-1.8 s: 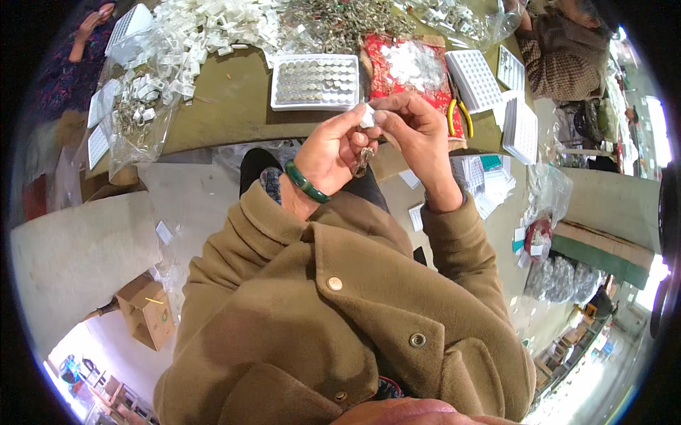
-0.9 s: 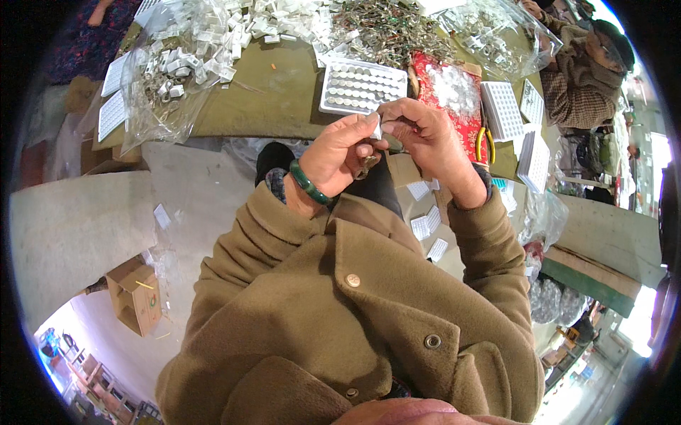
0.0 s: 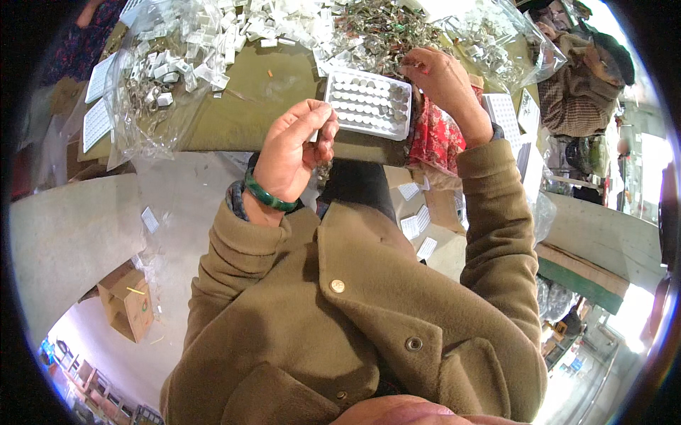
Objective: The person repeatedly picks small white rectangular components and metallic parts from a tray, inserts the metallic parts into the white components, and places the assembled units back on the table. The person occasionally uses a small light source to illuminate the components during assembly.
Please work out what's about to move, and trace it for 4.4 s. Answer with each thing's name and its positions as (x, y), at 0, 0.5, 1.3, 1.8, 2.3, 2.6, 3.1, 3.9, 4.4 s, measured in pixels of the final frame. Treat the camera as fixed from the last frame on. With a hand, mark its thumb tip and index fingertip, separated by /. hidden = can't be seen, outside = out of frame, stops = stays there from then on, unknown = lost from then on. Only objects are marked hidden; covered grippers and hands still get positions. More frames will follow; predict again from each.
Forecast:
white plastic battery case with metal clasp: (317, 134) hidden hidden hidden hidden hidden hidden (313, 176) hidden
LED part with green circuit board and metal clasp: hidden (411, 35) (344, 109) (342, 114) (402, 108) (402, 112) (379, 117) (355, 129) (344, 140)
white hinged plastic battery case: hidden hidden hidden hidden hidden hidden (268, 55) (329, 129) (333, 135)
left hand: (320, 109)/(330, 115) (318, 116)/(327, 122) (331, 121)/(327, 118) (339, 124)/(340, 124) (289, 41)/(290, 30) (285, 37)/(274, 22) (265, 57)/(263, 48) (332, 133)/(340, 125) (322, 143)/(328, 123)
right hand: (409, 63)/(409, 55) (406, 37)/(406, 32) (352, 99)/(345, 89) (350, 117)/(350, 111) (402, 112)/(404, 106) (404, 120)/(406, 118) (380, 127)/(381, 123) (357, 139)/(356, 137) (353, 142)/(347, 142)

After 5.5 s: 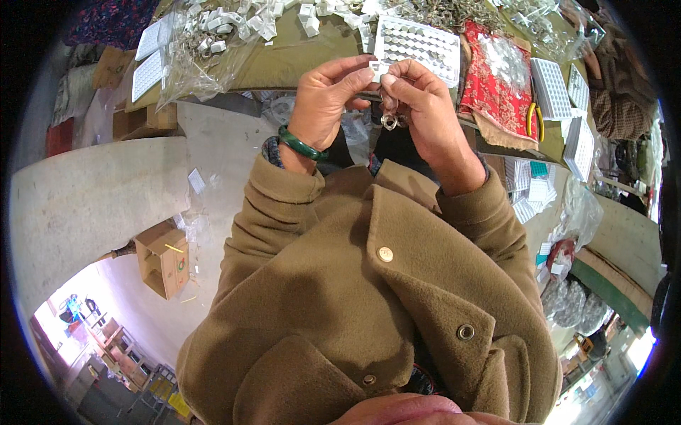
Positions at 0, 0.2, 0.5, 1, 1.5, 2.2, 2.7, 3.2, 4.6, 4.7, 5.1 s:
white hinged plastic battery case: (378, 70) (377, 64) (377, 64) (380, 63) (382, 60) (373, 56) (376, 59) (364, 64) (361, 75) (358, 72) (365, 83)
left hand: (365, 73)/(372, 59) (368, 72)/(373, 58) (366, 71)/(373, 58) (369, 70)/(373, 54) (370, 72)/(373, 59) (363, 67)/(367, 56) (372, 72)/(376, 68) (353, 66)/(369, 65) (350, 100)/(348, 99) (348, 98)/(342, 98) (368, 102)/(370, 96)
right hand: (388, 79)/(387, 82) (386, 75)/(387, 77) (387, 74)/(389, 77) (387, 78)/(388, 79) (382, 82)/(388, 83) (384, 77)/(383, 76) (383, 83)/(385, 79) (399, 79)/(405, 71) (368, 86)/(385, 88) (365, 82)/(384, 87) (406, 60)/(411, 67)

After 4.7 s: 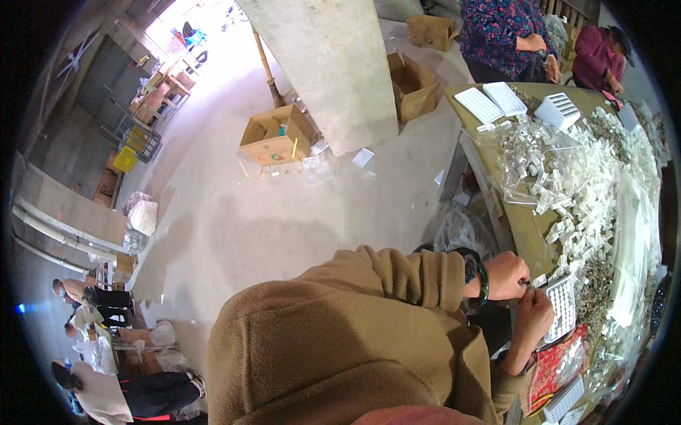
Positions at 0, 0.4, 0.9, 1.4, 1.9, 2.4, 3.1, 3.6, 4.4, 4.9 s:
white plastic battery case with metal clasp: hidden hidden hidden hidden hidden hidden hidden hidden (497, 323) (511, 318)
white hinged plastic battery case: (538, 282) (533, 289) (525, 307) (526, 306) (525, 305) (525, 307) (530, 314) (531, 318) (534, 329) (545, 314)
left hand: (524, 284)/(521, 281) (524, 298)/(524, 296) (517, 311)/(520, 312) (518, 309)/(519, 311) (518, 311)/(519, 311) (517, 311)/(518, 313) (519, 322)/(518, 323) (523, 321)/(522, 323) (526, 328)/(524, 329) (540, 314)/(536, 319)
right hand: (533, 289)/(532, 301) (554, 304)/(549, 309) (556, 314)/(560, 311) (564, 318)/(566, 318) (565, 324)/(568, 323) (562, 326)/(565, 327) (527, 320)/(528, 324) (525, 331)/(525, 333) (532, 341)/(531, 336) (558, 325)/(562, 323)

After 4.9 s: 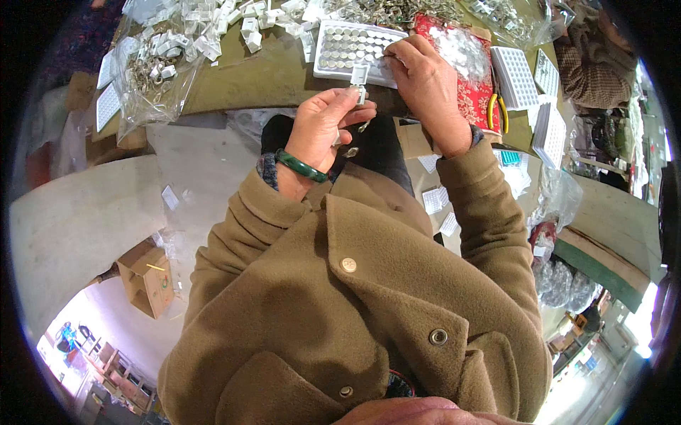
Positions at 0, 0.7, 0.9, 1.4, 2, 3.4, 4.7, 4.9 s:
white plastic battery case with metal clasp: (336, 137) hidden hidden hidden (333, 137) (378, 149) hidden hidden
LED part with green circuit board and metal clasp: (363, 112) (350, 123) (347, 128) (353, 130) (360, 132) (404, 130) (380, 135) (375, 137)
white hinged plastic battery case: (360, 81) (356, 80) (355, 82) (358, 80) (367, 100) (412, 112) (406, 102) (405, 96)
left hand: (353, 91)/(361, 95) (355, 97)/(362, 95) (353, 99)/(360, 94) (347, 99)/(356, 89) (346, 100)/(359, 97) (394, 100)/(405, 114) (393, 93)/(410, 106) (391, 88)/(409, 100)
right hand: (392, 60)/(393, 54) (373, 90)/(369, 80) (370, 95)/(363, 91) (359, 87)/(366, 69) (372, 84)/(354, 86) (415, 124)/(414, 98) (459, 87)/(451, 85) (452, 92)/(443, 86)

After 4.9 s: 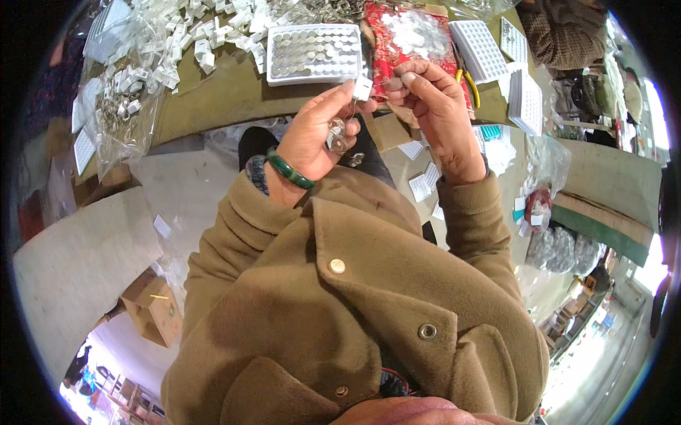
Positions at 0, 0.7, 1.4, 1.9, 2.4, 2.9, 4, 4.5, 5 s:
LED part with green circuit board and metal clasp: (337, 136) (333, 133) (307, 138) (297, 140) (288, 138) (293, 135) (292, 135) hidden hidden
white hinged plastic battery case: (362, 88) (345, 85) (322, 93) (313, 93) (302, 89) (304, 85) (300, 93) hidden hidden
left hand: (344, 83)/(367, 92) (342, 89)/(346, 81) (306, 91)/(322, 92) (293, 94)/(315, 93) (282, 88)/(308, 89) (287, 84)/(310, 86) (299, 90)/(307, 92) (136, 62)/(133, 49) (217, 70)/(219, 55)
right hand: (411, 75)/(400, 71) (371, 80)/(360, 73) (364, 80)/(353, 70) (354, 80)/(341, 69) (348, 71)/(340, 70) (317, 82)/(315, 79) (317, 89)/(313, 83) (371, 25)/(370, 24) (320, 10)/(333, 11)

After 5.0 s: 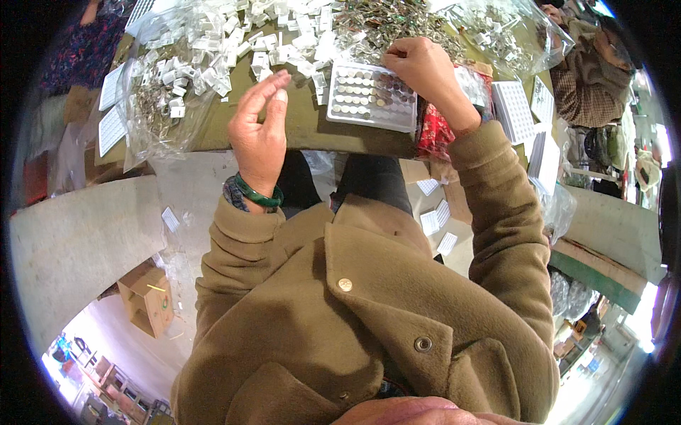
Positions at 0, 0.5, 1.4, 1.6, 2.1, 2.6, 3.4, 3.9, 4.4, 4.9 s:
LED part with green circuit board and metal clasp: hidden (391, 39) (319, 88) (319, 95) (323, 127) (359, 153) (343, 150) (328, 140) (271, 169) (268, 158)
left hand: (280, 93)/(284, 77) (305, 92)/(314, 74) (305, 110)/(295, 102) (313, 117)/(301, 112) (323, 146)/(323, 132) (347, 154)/(353, 152) (329, 163)/(332, 167) (314, 161)/(320, 154) (272, 189)/(269, 181) (272, 179)/(268, 162)
right hand: (383, 51)/(392, 53) (401, 35)/(393, 31) (330, 92)/(325, 85) (329, 97)/(325, 91) (321, 107)/(309, 98) (366, 151)/(353, 133) (358, 151)/(341, 132) (339, 142)/(341, 136) (274, 170)/(274, 164) (262, 162)/(266, 159)

